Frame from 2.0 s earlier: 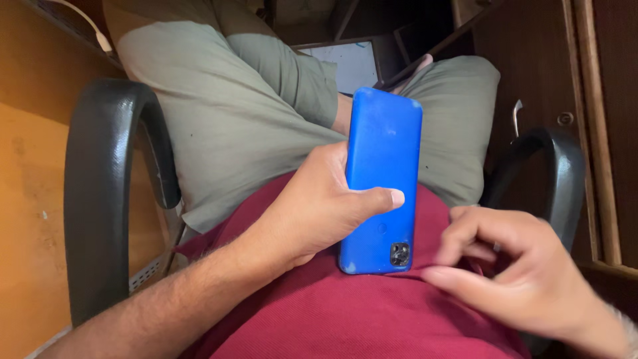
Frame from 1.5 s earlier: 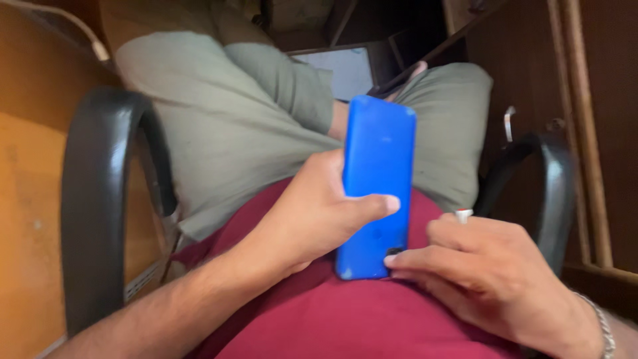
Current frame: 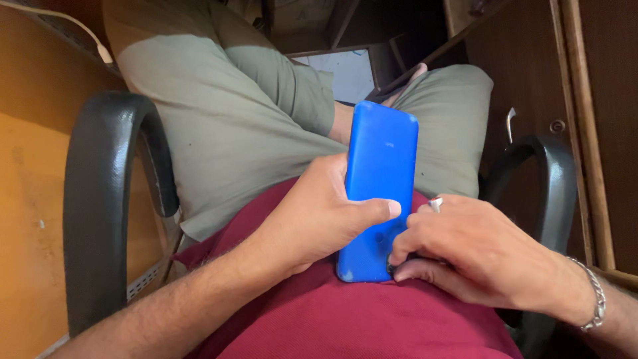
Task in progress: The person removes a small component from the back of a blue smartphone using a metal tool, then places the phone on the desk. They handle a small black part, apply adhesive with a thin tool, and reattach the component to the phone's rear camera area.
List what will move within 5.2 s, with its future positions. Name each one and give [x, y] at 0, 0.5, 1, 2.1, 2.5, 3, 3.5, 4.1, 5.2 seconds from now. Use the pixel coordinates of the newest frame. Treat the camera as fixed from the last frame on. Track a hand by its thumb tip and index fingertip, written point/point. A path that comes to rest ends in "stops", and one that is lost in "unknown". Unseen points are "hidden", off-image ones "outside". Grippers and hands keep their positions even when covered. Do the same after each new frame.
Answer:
blue smartphone: [379, 191] [379, 191] [375, 193] [362, 212] [363, 216] [362, 210] [354, 212] [277, 149] [351, 207]
left hand: [396, 206]/[395, 190] [393, 206]/[394, 189] [390, 208]/[396, 193] [376, 221]/[378, 194] [378, 231]/[380, 204] [378, 226]/[380, 199] [370, 227]/[372, 205] [301, 167]/[314, 128] [362, 225]/[363, 203]
right hand: [404, 281]/[399, 262] [401, 268]/[396, 263] [397, 271]/[399, 268] outside outside outside [562, 6]/[544, 2] [449, 281]/[457, 288] [422, 268]/[411, 247]

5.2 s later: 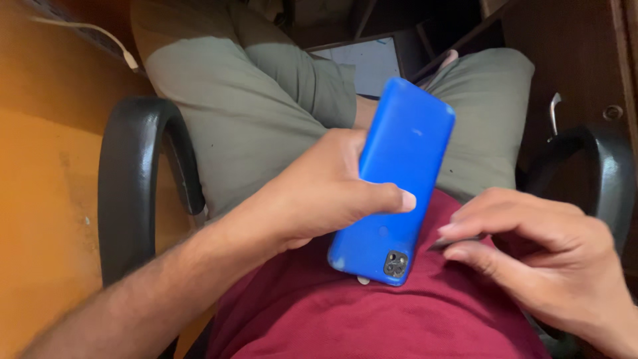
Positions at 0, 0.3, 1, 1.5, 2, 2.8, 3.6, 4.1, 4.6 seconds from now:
blue smartphone: [394, 182] [403, 192] [401, 192] [400, 190] [400, 195] [402, 198] [404, 202] stops
small flat metal blade: [449, 241] [405, 247] [401, 250] [386, 253] [383, 256] [380, 259] hidden hidden hidden
left hand: [405, 201]/[406, 180] [416, 206]/[419, 194] [413, 206]/[419, 193] [409, 201]/[422, 193] [406, 209]/[420, 202] [423, 208]/[427, 205] [410, 213]/[423, 209] [414, 212]/[428, 210] [427, 210]/[432, 208]
right hand: [466, 251]/[455, 228] [426, 249]/[417, 235] [415, 248]/[411, 241] [407, 251]/[398, 244] [402, 250]/[376, 254] [399, 260]/[388, 264] [420, 265]/[379, 263] [412, 264]/[381, 263] [413, 277]/[398, 272]

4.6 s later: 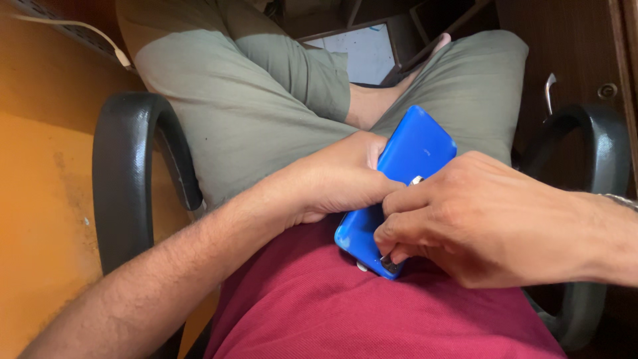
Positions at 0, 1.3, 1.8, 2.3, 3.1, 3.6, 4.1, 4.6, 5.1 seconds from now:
blue smartphone: [397, 189] [393, 185] [390, 179] [388, 179] [385, 172] [383, 173] [381, 165] [382, 170] [374, 174]
small flat metal blade: hidden [400, 252] [416, 268] [435, 257] hidden hidden hidden hidden hidden
left hand: [417, 197]/[422, 194] [404, 196]/[406, 183] [403, 191]/[403, 184] [403, 190]/[404, 178] [397, 183]/[404, 167] [397, 184]/[404, 166] [395, 175]/[401, 162] [395, 176]/[398, 170] [388, 182]/[393, 164]
right hand: [405, 262]/[391, 258] [410, 264]/[411, 250] [398, 278]/[400, 257] [402, 265]/[413, 247] outside outside outside [431, 242]/[425, 221] [412, 261]/[386, 248]

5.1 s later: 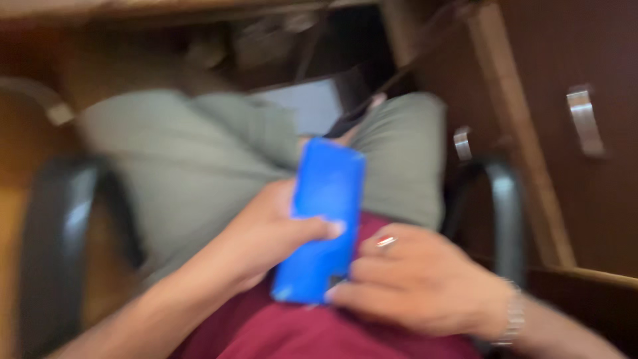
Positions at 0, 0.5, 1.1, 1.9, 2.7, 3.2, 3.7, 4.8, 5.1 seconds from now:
blue smartphone: [321, 221] [310, 231] [321, 234] [322, 234] [309, 218] [316, 226] [327, 234] [338, 234] [336, 233]
left hand: [334, 228]/[338, 210] [325, 237]/[326, 217] [340, 239]/[345, 221] [338, 240]/[344, 224] [311, 233]/[329, 216] [325, 241]/[339, 214] [341, 229]/[347, 227] [349, 239]/[359, 225] [352, 240]/[357, 227]
right hand: [361, 303]/[337, 294] [344, 306]/[337, 295] [343, 311]/[340, 305] [363, 312]/[339, 308] [344, 286]/[346, 270] [349, 297]/[339, 277] [362, 316]/[351, 298] [359, 288]/[352, 278] [377, 285]/[364, 277]

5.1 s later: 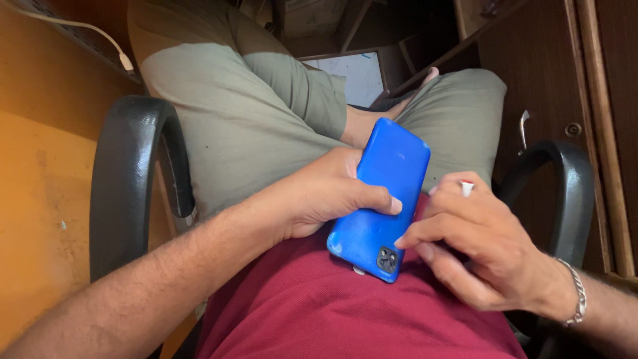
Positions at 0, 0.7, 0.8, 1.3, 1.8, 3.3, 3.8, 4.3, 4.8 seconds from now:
blue smartphone: [380, 199] [378, 196] [377, 196] [372, 195] [372, 196] [344, 127] [343, 127] [314, 77] [337, 81]
small flat metal blade: hidden hidden hidden [415, 246] [417, 255] hidden hidden hidden [466, 139]
left hand: [396, 207]/[402, 195] [391, 202]/[396, 192] [392, 201]/[396, 193] [385, 200]/[391, 189] [386, 203]/[398, 189] [360, 125]/[370, 109] [358, 125]/[368, 109] [336, 84]/[339, 55] [337, 154]/[342, 83]
right hand: [418, 254]/[407, 244] [393, 258]/[392, 246] [392, 257]/[391, 246] [396, 253]/[400, 246] [406, 265]/[403, 262] outside outside [457, 45]/[446, 56] [424, 143]/[399, 126]

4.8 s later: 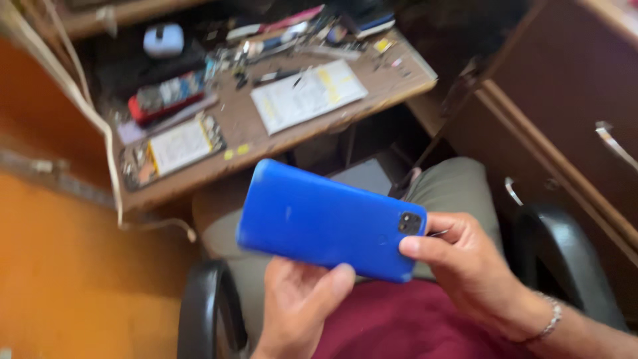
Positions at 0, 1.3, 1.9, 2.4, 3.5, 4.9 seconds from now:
blue smartphone: [331, 221] [414, 318] [397, 316] [402, 329] [368, 263] [318, 169]
small flat metal blade: [437, 233] [422, 241] [434, 214] [381, 256] [408, 124] [342, 67]
left hand: [341, 273]/[334, 223] [411, 307]/[415, 249] [394, 292]/[399, 259] [402, 303]/[406, 273] [371, 247]/[373, 207] [305, 156]/[307, 149]
right hand: [406, 245]/[387, 235] [402, 284]/[423, 254] [447, 227]/[419, 223] [403, 268]/[391, 249] [415, 120]/[417, 110] [418, 254]/[400, 240]

